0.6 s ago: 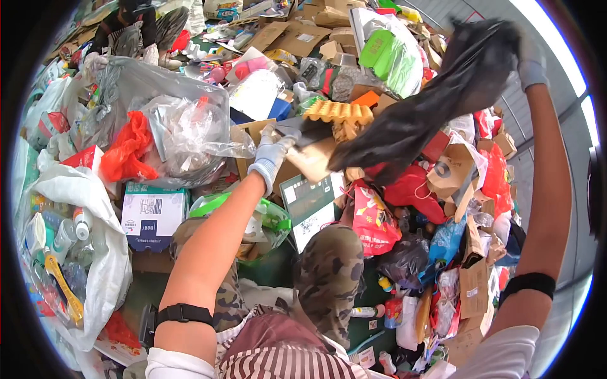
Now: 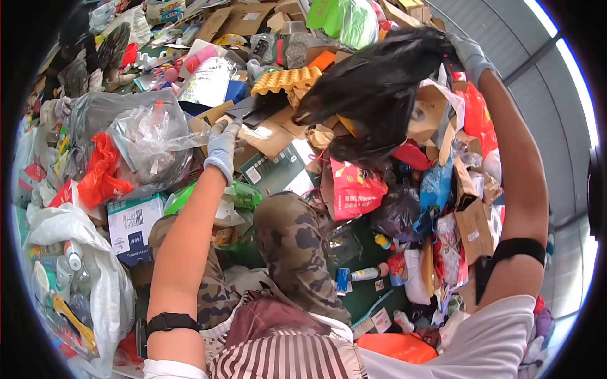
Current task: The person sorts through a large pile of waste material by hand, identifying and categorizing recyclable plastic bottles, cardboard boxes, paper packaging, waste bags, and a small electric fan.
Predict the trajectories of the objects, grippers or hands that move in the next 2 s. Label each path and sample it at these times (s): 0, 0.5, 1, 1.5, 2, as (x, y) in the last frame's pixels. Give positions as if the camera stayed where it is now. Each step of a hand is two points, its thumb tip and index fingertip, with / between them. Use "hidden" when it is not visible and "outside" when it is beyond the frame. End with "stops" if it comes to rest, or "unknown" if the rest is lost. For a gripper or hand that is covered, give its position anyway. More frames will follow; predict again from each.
black plastic bag: (375, 90) (362, 60) (389, 165) (394, 203) (390, 296)
left hand: (238, 120)/(231, 121) (293, 145)/(280, 128) unknown
right hand: (458, 23)/(453, 29) outside unknown

